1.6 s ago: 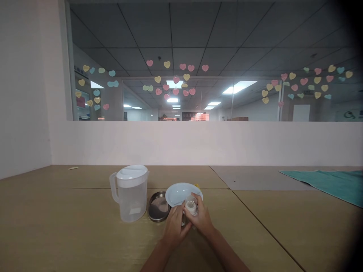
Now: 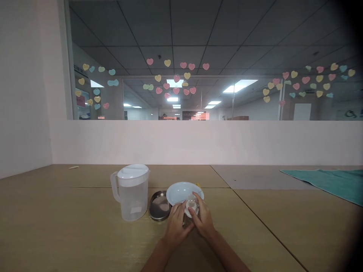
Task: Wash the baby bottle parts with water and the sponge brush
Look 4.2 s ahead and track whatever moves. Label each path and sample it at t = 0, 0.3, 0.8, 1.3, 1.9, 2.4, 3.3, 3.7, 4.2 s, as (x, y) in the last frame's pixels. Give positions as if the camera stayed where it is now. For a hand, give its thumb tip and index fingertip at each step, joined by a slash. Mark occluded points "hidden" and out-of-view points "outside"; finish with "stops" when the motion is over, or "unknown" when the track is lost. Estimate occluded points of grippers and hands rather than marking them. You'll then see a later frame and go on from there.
clear bottle cap: (192, 203) (193, 202) (195, 201) (206, 194) (203, 196) (196, 199) (179, 198) stops
right hand: (191, 208)/(193, 193) (192, 206)/(194, 193) (193, 207)/(198, 192) (204, 200)/(210, 189) (200, 195)/(206, 188) (200, 195)/(197, 191) (187, 209)/(190, 203) (197, 202)/(194, 189) (199, 201)/(201, 188)

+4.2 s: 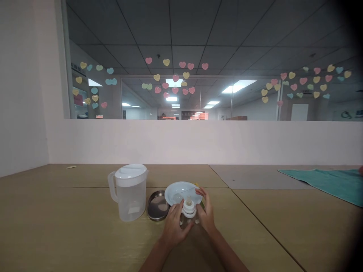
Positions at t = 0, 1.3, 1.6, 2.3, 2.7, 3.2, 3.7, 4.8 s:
white screw collar ring: (189, 206) (213, 195) (210, 191) (201, 196) (201, 195) (200, 195) (198, 196) (200, 194)
silicone nipple with straw: (189, 202) (214, 195) (211, 192) (202, 196) stops
right hand: (197, 201)/(200, 188) (205, 190)/(212, 189) (203, 191)/(208, 187) (196, 197)/(198, 190) (196, 196)/(199, 189) (196, 195)/(198, 188) (196, 195)/(196, 193) (198, 196)/(199, 193)

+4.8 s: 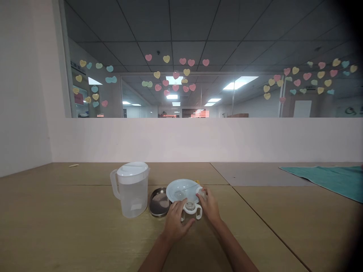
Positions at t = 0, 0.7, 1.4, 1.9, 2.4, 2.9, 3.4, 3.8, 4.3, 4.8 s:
clear pitcher with white lid: (133, 190) (133, 190) (133, 190) (136, 187) (153, 185) (153, 185) (153, 184) (155, 185) (161, 186) (136, 185)
left hand: (193, 219)/(188, 199) (193, 219)/(186, 197) (146, 193)/(118, 194) (147, 192)/(122, 190) (156, 197)/(143, 185) (156, 197)/(145, 185) (157, 196)/(141, 185) (158, 198)/(140, 188) (158, 199)/(146, 190) (147, 192)/(122, 193)
right hand: (199, 193)/(200, 191) (200, 196)/(196, 185) (195, 195)/(193, 193) (194, 196)/(193, 195) (193, 203)/(190, 200) stops

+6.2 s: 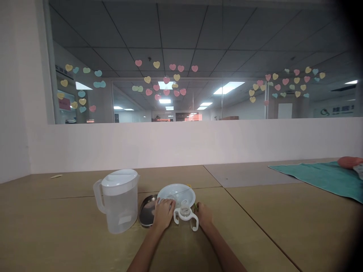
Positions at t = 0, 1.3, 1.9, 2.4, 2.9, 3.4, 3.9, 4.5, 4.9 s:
silicone nipple with straw: hidden (173, 206) (170, 206) (168, 198) (166, 198) (165, 197) (164, 193) (166, 194) (163, 194)
yellow sponge brush with green handle: (195, 202) (195, 203) (208, 192) (197, 180) (182, 188) (181, 192) (181, 200) (183, 196) (182, 199)
left hand: (173, 201)/(176, 205) (177, 209)/(175, 209) (175, 205)/(176, 204) (169, 200)/(171, 198) (166, 198)/(169, 195) (166, 198)/(169, 202) (165, 196)/(166, 191) (166, 197)/(167, 194) (166, 196)/(164, 192)
right hand: (197, 209)/(196, 211) (197, 208)/(196, 210) (207, 195)/(204, 198) (203, 196)/(201, 195) (192, 199)/(189, 199) (194, 192)/(195, 202) (191, 196)/(194, 204) (194, 193)/(197, 202) (194, 194)/(198, 206)

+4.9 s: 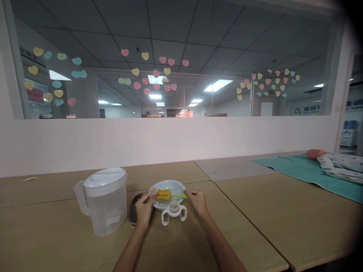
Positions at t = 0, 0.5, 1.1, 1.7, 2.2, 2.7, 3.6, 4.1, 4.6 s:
clear bottle cap: (164, 197) (164, 197) (164, 197) hidden hidden hidden (146, 197) (155, 196) (156, 195)
silicone nipple with straw: (153, 192) (139, 188) (144, 199) (136, 208) stops
yellow sponge brush with green handle: (173, 196) (180, 189) (180, 190) (175, 195) (176, 196) (176, 195) (176, 189) (172, 194) (174, 194)
left hand: (156, 193)/(155, 190) (141, 191)/(144, 189) (141, 201)/(141, 199) (155, 199)/(157, 200) (160, 201)/(159, 196) (161, 202)/(160, 192) (151, 196)/(148, 191) (155, 194)/(154, 189) (159, 196)/(157, 189)
right hand: (184, 189)/(189, 201) (190, 188)/(189, 191) (188, 190)/(186, 191) (186, 189)/(184, 195) (185, 189)/(183, 197) (188, 186)/(186, 194) (191, 184)/(190, 190) (187, 187)/(183, 191) (186, 188)/(183, 191)

